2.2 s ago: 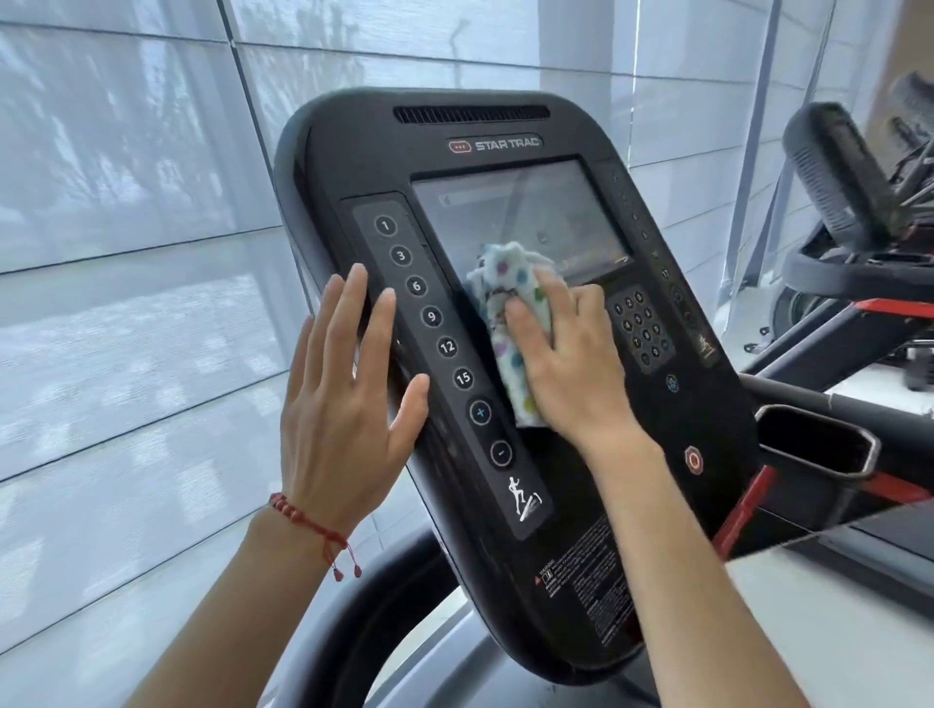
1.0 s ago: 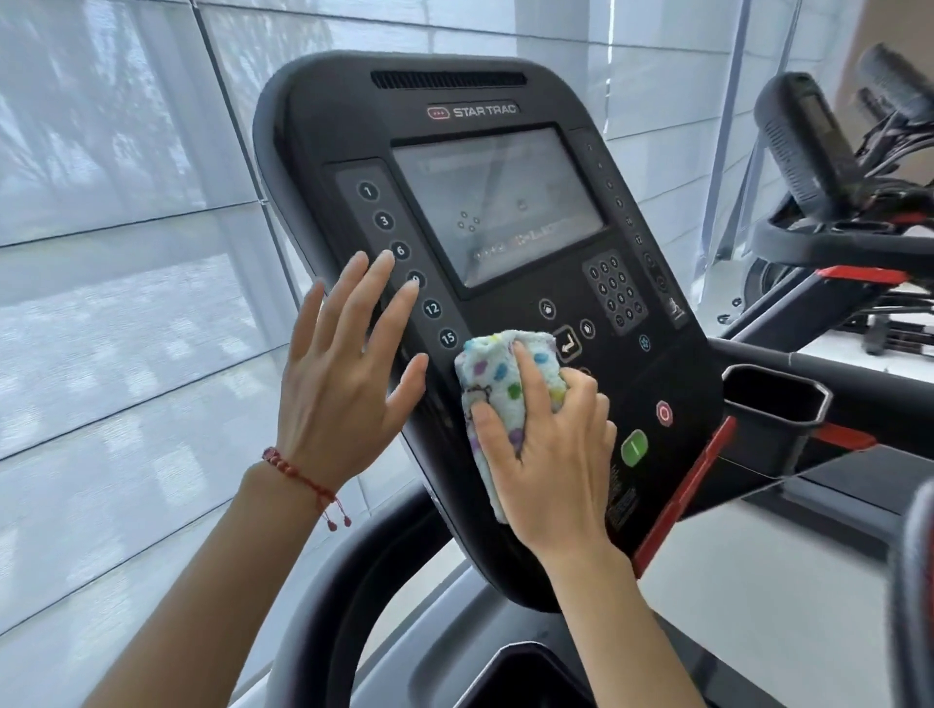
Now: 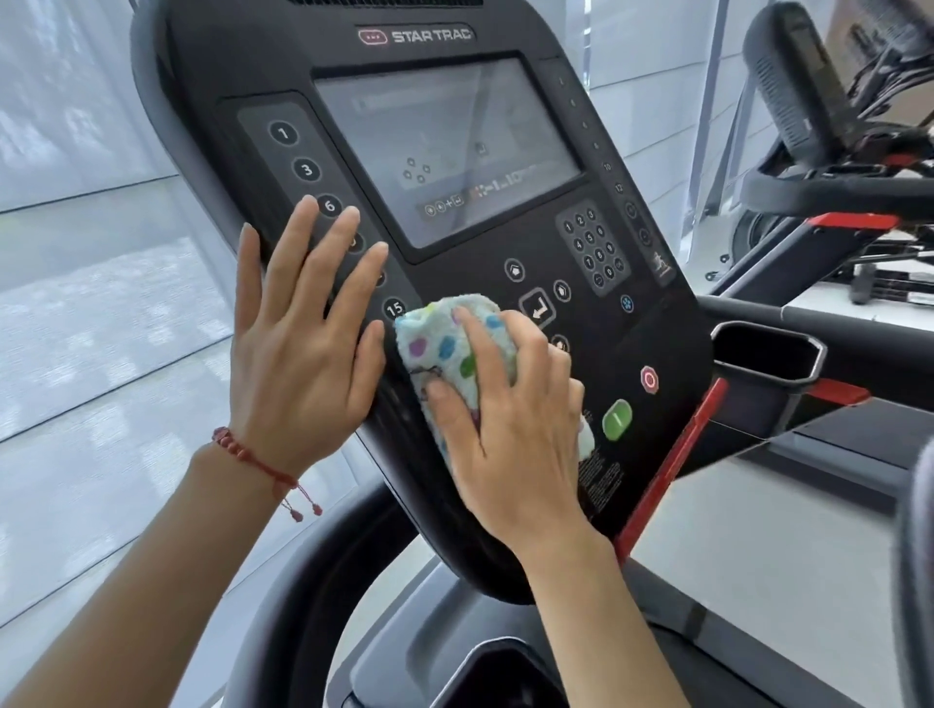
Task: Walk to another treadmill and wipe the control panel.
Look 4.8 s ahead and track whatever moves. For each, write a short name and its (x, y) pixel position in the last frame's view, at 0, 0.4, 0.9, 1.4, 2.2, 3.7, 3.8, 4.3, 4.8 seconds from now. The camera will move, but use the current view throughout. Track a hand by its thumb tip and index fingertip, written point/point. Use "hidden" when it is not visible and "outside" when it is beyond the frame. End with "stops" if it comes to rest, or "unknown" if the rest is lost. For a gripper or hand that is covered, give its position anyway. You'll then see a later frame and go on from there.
light blue polka-dot cloth: (464, 372) (572, 310) (578, 378) (640, 297) (679, 287) (649, 241) (653, 248) (554, 267) (468, 334)
left hand: (373, 303)/(365, 240) (425, 351)/(414, 301) (426, 353)/(418, 304) (413, 348)/(419, 304) (414, 351)/(419, 304) (361, 260)/(374, 223) (363, 264)/(374, 223) (364, 269)/(377, 224) (361, 271)/(368, 230)
right hand: (435, 373)/(458, 308) (557, 294)/(581, 266) (569, 361)/(594, 336) (642, 283)/(660, 281) (683, 278)/(698, 285) (649, 226)/(655, 232) (654, 237)/(666, 240) (542, 252)/(568, 230) (443, 325)/(485, 281)

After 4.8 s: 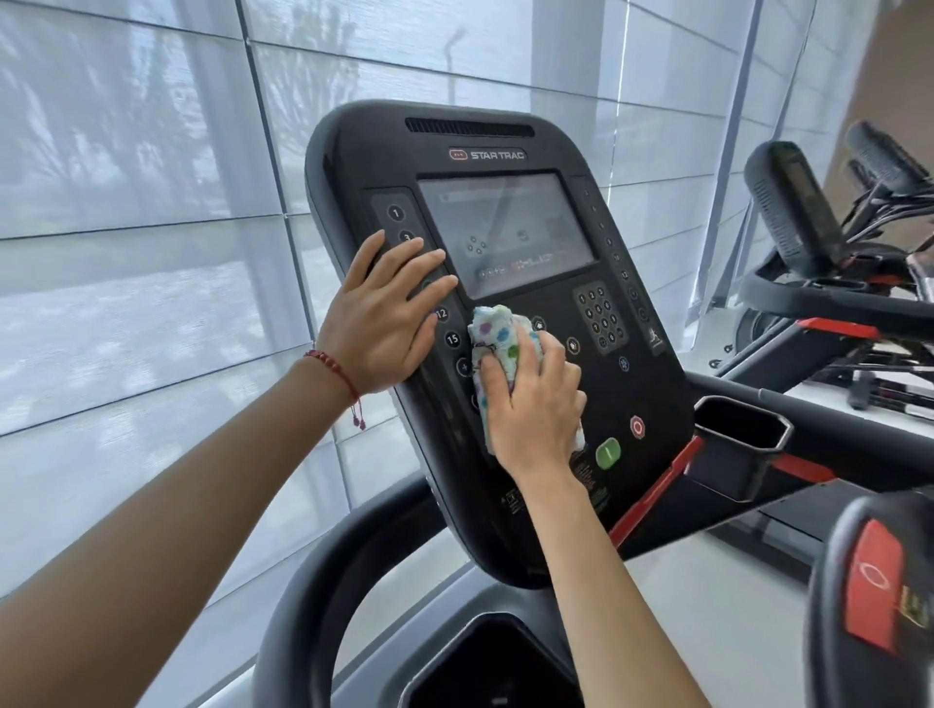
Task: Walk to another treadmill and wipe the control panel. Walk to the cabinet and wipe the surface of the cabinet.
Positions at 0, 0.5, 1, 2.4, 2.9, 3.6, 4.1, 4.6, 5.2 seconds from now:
light blue polka-dot cloth: (502, 365) (480, 443) (387, 538) hidden hidden hidden hidden hidden hidden
left hand: (433, 310)/(438, 283) (389, 398)/(364, 345) (190, 649)/(179, 550) unknown
right hand: (488, 354)/(517, 330) (472, 429)/(494, 396) (363, 530)/(411, 468) unknown

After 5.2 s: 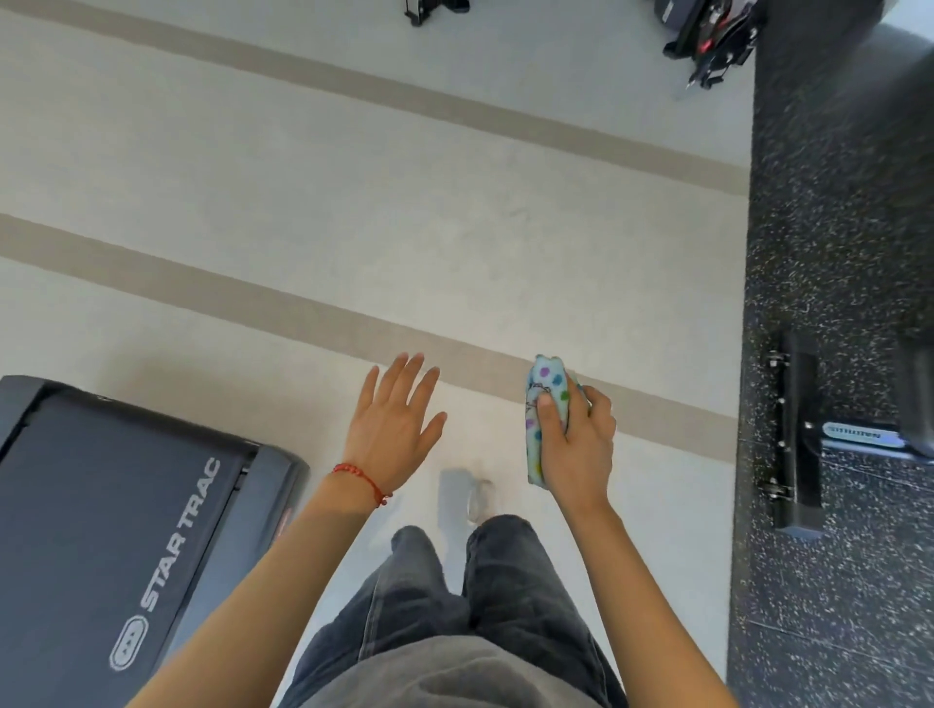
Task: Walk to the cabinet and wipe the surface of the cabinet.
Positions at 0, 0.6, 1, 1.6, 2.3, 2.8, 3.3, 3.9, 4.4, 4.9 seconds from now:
light blue polka-dot cloth: (546, 410) (487, 147) (414, 33) outside outside outside outside outside outside outside
left hand: (439, 409)/(424, 380) (398, 156)/(384, 159) (342, 30)/(328, 60) outside/(209, 10) outside outside outside outside outside outside
right hand: (547, 394)/(563, 377) (484, 122)/(498, 130) (408, 10)/(421, 14) outside outside outside outside outside outside outside

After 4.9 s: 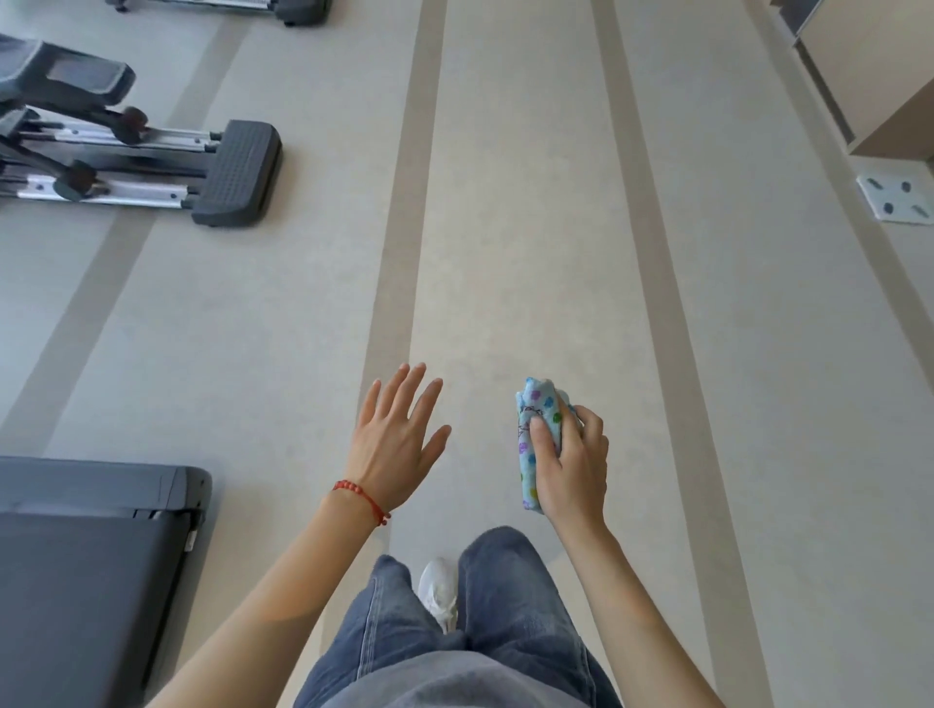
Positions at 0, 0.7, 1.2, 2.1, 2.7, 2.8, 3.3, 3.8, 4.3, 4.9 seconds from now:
light blue polka-dot cloth: (539, 432) (530, 133) (493, 16) outside outside outside outside outside outside outside
left hand: (450, 415)/(431, 392) (467, 110)/(452, 120) outside/(437, 3) outside outside outside outside outside outside outside
right hand: (539, 417)/(551, 400) (531, 115)/(539, 117) outside/(501, 6) outside outside outside outside outside outside outside

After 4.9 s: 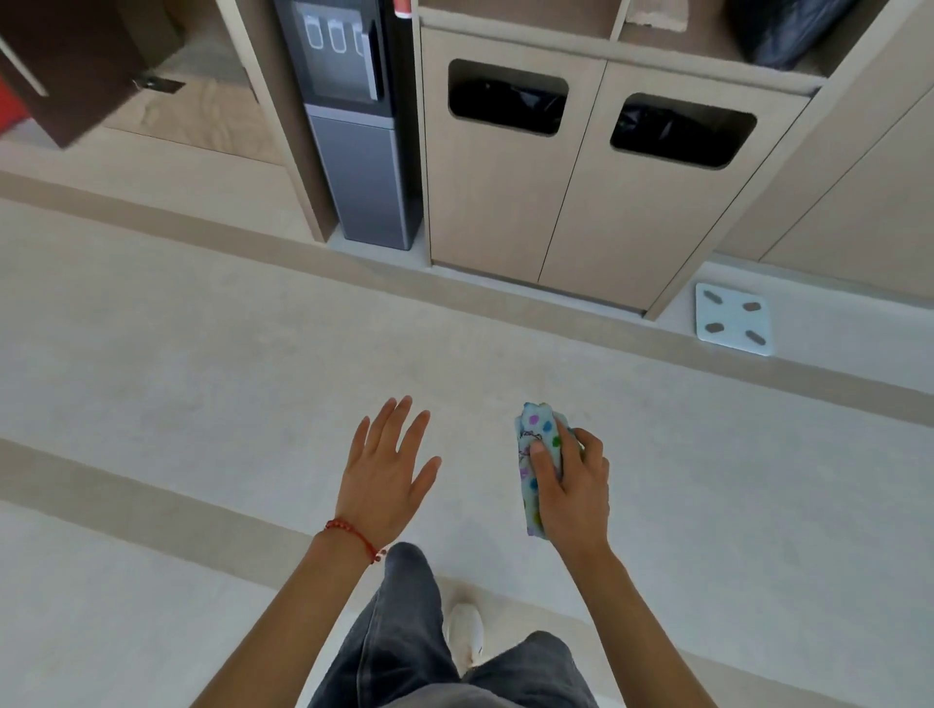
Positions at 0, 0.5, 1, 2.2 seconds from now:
light blue polka-dot cloth: (537, 458) (508, 247) (533, 142) (561, 11)
left hand: (439, 445)/(421, 424) (445, 217)/(432, 224) (484, 114)/(473, 128) outside/(497, 14)
right hand: (540, 445)/(554, 421) (508, 227)/(525, 228) (532, 125)/(547, 128) outside

